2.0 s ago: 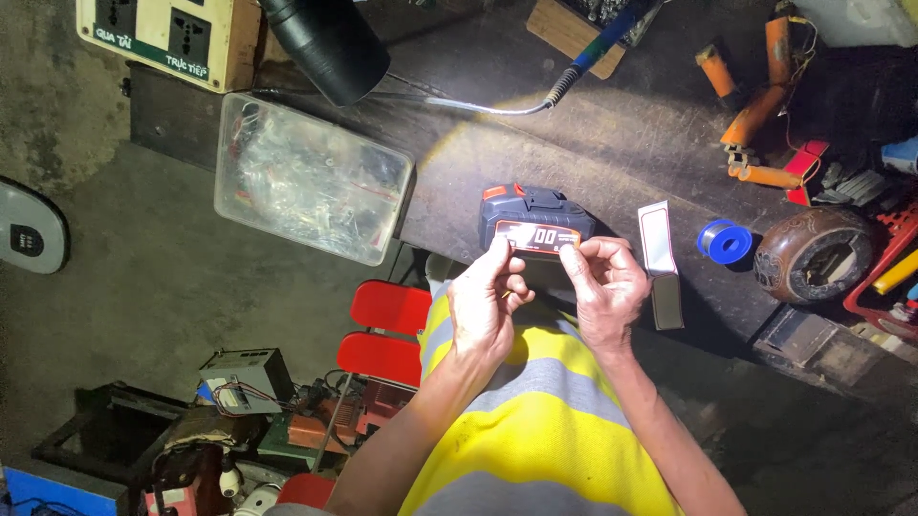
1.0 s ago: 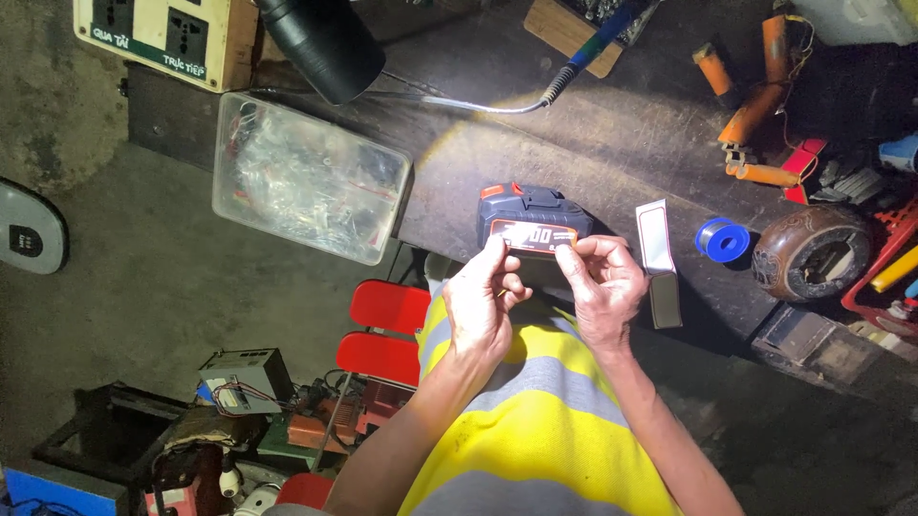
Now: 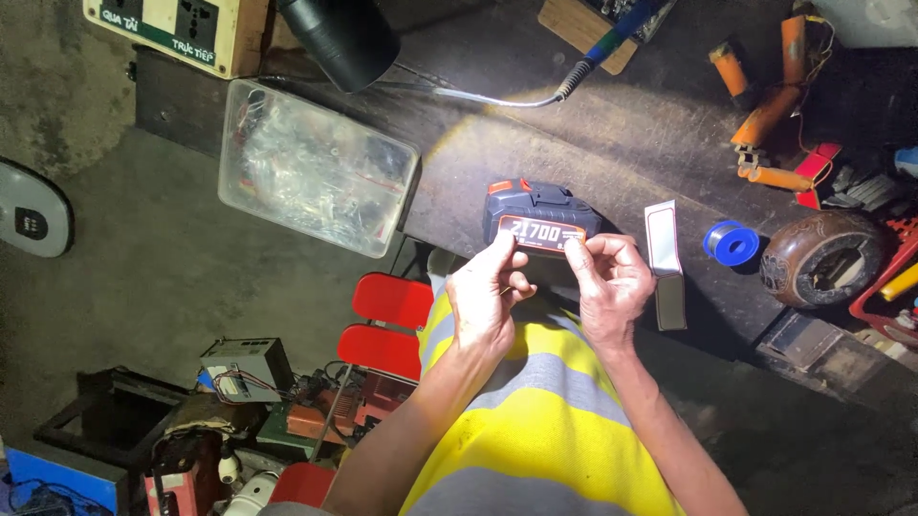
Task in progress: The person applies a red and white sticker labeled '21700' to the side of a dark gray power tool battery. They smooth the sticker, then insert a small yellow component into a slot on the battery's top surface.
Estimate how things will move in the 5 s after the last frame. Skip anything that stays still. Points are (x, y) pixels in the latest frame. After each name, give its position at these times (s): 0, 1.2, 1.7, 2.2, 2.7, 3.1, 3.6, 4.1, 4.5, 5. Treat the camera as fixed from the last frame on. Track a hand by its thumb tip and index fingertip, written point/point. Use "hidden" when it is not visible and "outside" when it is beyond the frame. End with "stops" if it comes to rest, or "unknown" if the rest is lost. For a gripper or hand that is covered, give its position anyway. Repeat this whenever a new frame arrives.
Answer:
left hand: (505, 232)/(516, 238) (502, 231)/(518, 238) (503, 225)/(519, 236) (505, 223)/(519, 237) (507, 223)/(518, 239) (508, 220)/(519, 239) (510, 218)/(519, 240) (508, 222)/(530, 262) (454, 238)/(449, 226) (507, 228)/(488, 189)

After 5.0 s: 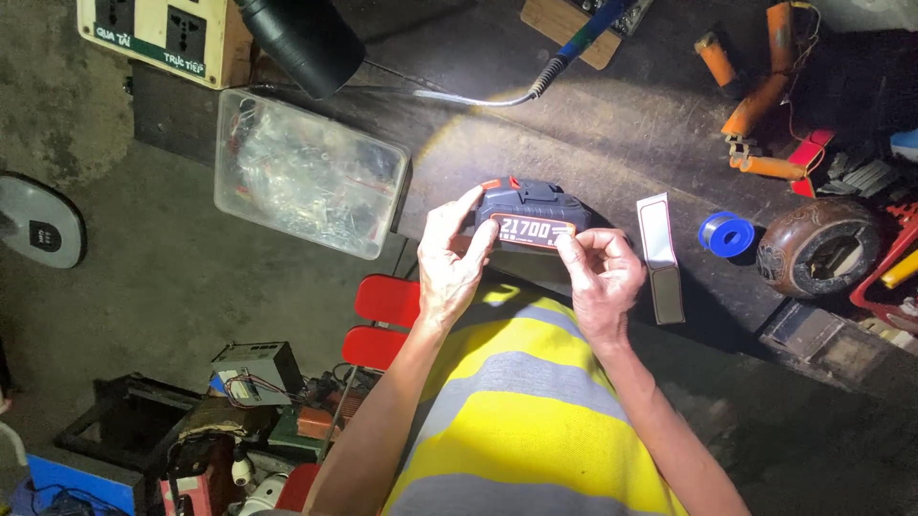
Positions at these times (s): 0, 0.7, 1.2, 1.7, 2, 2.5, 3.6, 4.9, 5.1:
left hand: (494, 227)/(475, 189) (506, 222)/(493, 179) (508, 221)/(502, 176) (530, 235)/(511, 173) (530, 225)/(515, 172) (540, 225)/(515, 175) (548, 263)/(537, 168) (544, 263)/(519, 175) (528, 257)/(513, 181)
right hand: (566, 240)/(575, 243) (565, 238)/(573, 243) (565, 239)/(573, 243) (562, 240)/(570, 244) (561, 241)/(571, 244) (568, 243)/(573, 240) (542, 226)/(575, 196) (569, 221)/(577, 197) (566, 224)/(576, 194)

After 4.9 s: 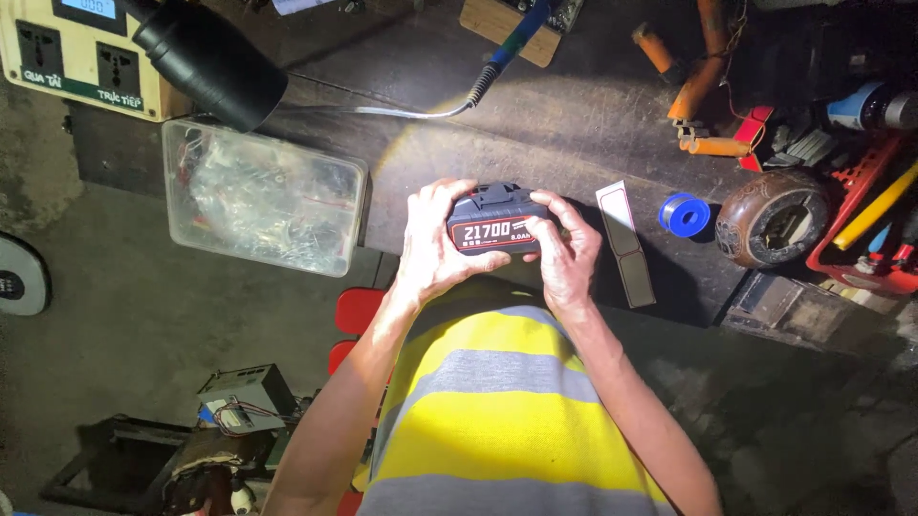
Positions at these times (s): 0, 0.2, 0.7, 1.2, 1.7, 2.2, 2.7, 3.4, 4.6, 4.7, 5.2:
left hand: (510, 263)/(476, 179) (494, 258)/(471, 185) (479, 249)/(469, 188) (479, 245)/(465, 187) stops
right hand: (531, 219)/(535, 195) (528, 222)/(534, 192) (525, 228)/(536, 194) (516, 222)/(532, 187) (490, 216)/(529, 182) (532, 200)/(526, 179) (481, 219)/(521, 177) (504, 229)/(541, 171) (520, 222)/(538, 175) (519, 221)/(537, 175) (486, 235)/(533, 175)

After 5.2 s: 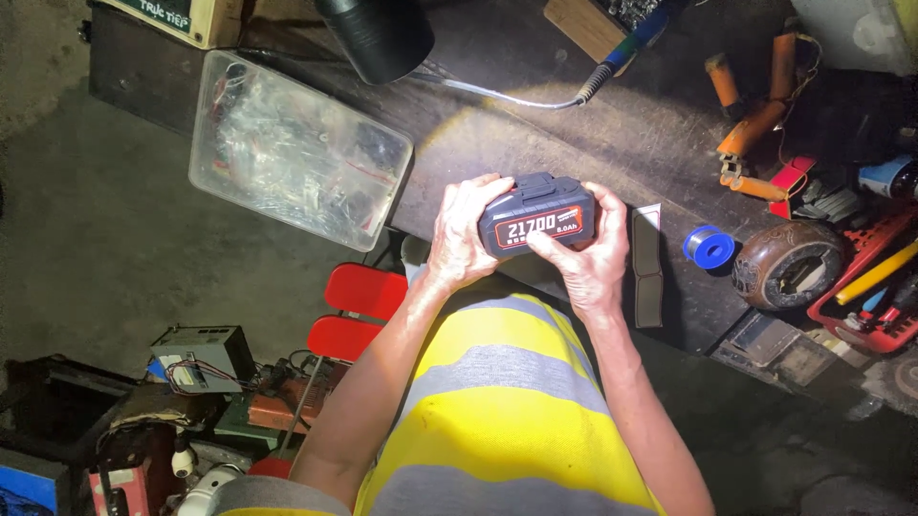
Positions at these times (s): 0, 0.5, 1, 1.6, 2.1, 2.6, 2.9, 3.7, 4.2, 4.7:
dark gray power tool battery: (536, 216) (536, 215) (537, 216) (536, 216) (535, 215) (537, 214) (536, 216) (536, 216) (537, 216) (502, 209)
left hand: (522, 244)/(512, 179) (519, 242)/(511, 180) (516, 241)/(511, 181) (512, 236)/(502, 179) (521, 233)/(504, 179) (514, 233)/(506, 177) (514, 233)/(507, 177) (516, 232)/(510, 176) (517, 231)/(511, 176) (495, 231)/(492, 170)
right hand: (532, 234)/(589, 182) (501, 235)/(590, 181) (545, 214)/(588, 182) (522, 235)/(588, 186) (514, 225)/(589, 182) (578, 216)/(593, 185) (565, 233)/(594, 185) (565, 229)/(591, 189) (582, 213)/(587, 187) (670, 283)/(687, 259)

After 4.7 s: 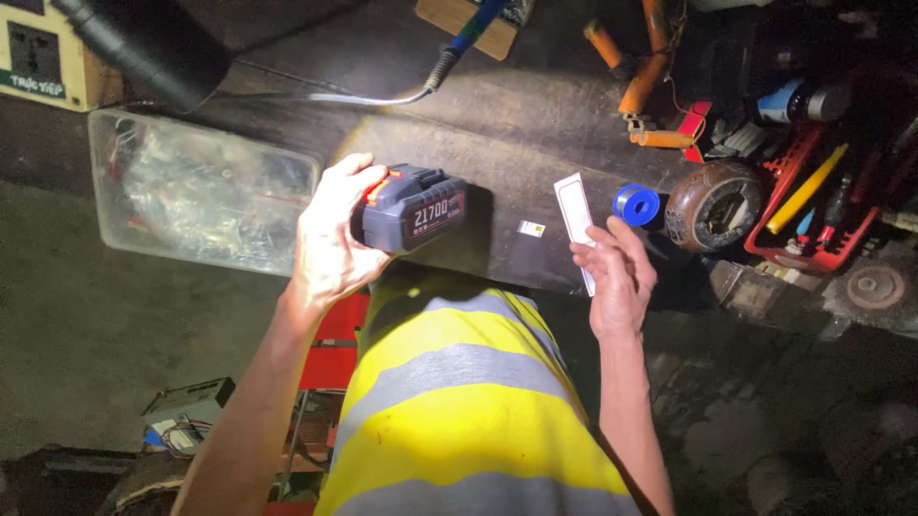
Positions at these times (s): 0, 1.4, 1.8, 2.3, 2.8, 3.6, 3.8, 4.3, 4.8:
dark gray power tool battery: (410, 208) (436, 195) stops
small yellow and black label: (531, 228) (523, 237) (519, 238) (528, 265) (522, 288) (503, 275) (501, 280) (497, 279) (493, 267)
left hand: (407, 230)/(385, 172) (493, 264)/(496, 258) (486, 263)/(491, 252) (485, 251)/(508, 252) (509, 301)/(502, 263) (499, 287)/(505, 272) (493, 282)/(505, 279) (498, 286)/(500, 280) (489, 269)/(493, 268)
right hand: (600, 247)/(612, 221) (531, 244)/(529, 236) (528, 241)/(527, 239) (536, 263)/(537, 268) (522, 287)/(520, 298) (510, 281)/(516, 272) (507, 284)/(513, 276) (502, 288)/(509, 280) (494, 282)/(506, 272)

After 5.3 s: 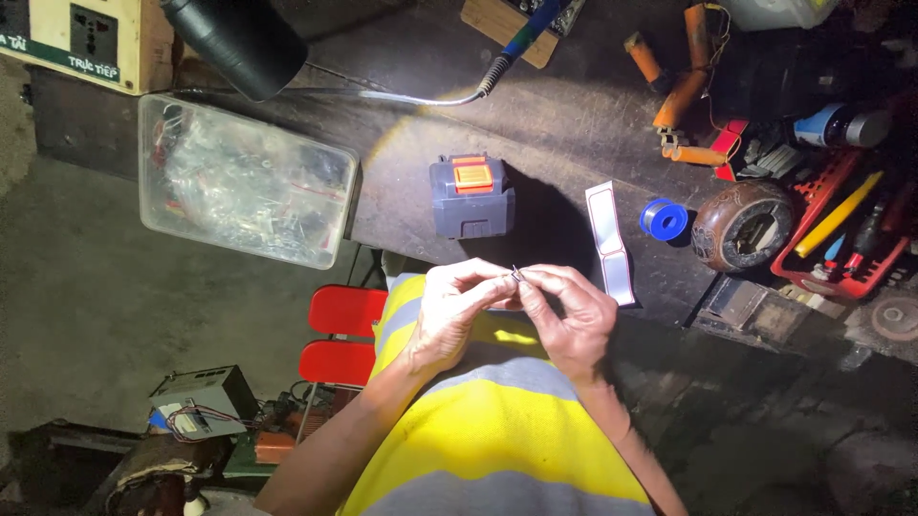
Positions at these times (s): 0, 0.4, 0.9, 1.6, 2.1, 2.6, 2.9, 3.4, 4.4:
dark gray power tool battery: (472, 198) (472, 198) (472, 198) (472, 198) (472, 198) (451, 175) (519, 205) (495, 216) (510, 213)
small yellow and black label: (518, 275) (562, 268) (585, 276) (502, 271) (567, 267) (609, 286) (619, 275) (561, 254) (515, 230)
small white backing paper piece: hidden (541, 269) (603, 186) stops
left hand: (516, 278)/(517, 275) (534, 265)/(538, 267) (558, 270)/(570, 256) (495, 280)/(496, 275) (514, 222)/(524, 173) (511, 180)/(506, 160) (489, 250)/(505, 182) (491, 234)/(486, 199) (493, 247)/(500, 199)
right hand: (520, 283)/(521, 277) (568, 270)/(563, 266) (583, 282)/(595, 274) (496, 286)/(505, 280) (579, 267)/(594, 253) (633, 282)/(638, 281) (633, 283)/(637, 277) (573, 265)/(580, 258) (539, 227)/(534, 224)

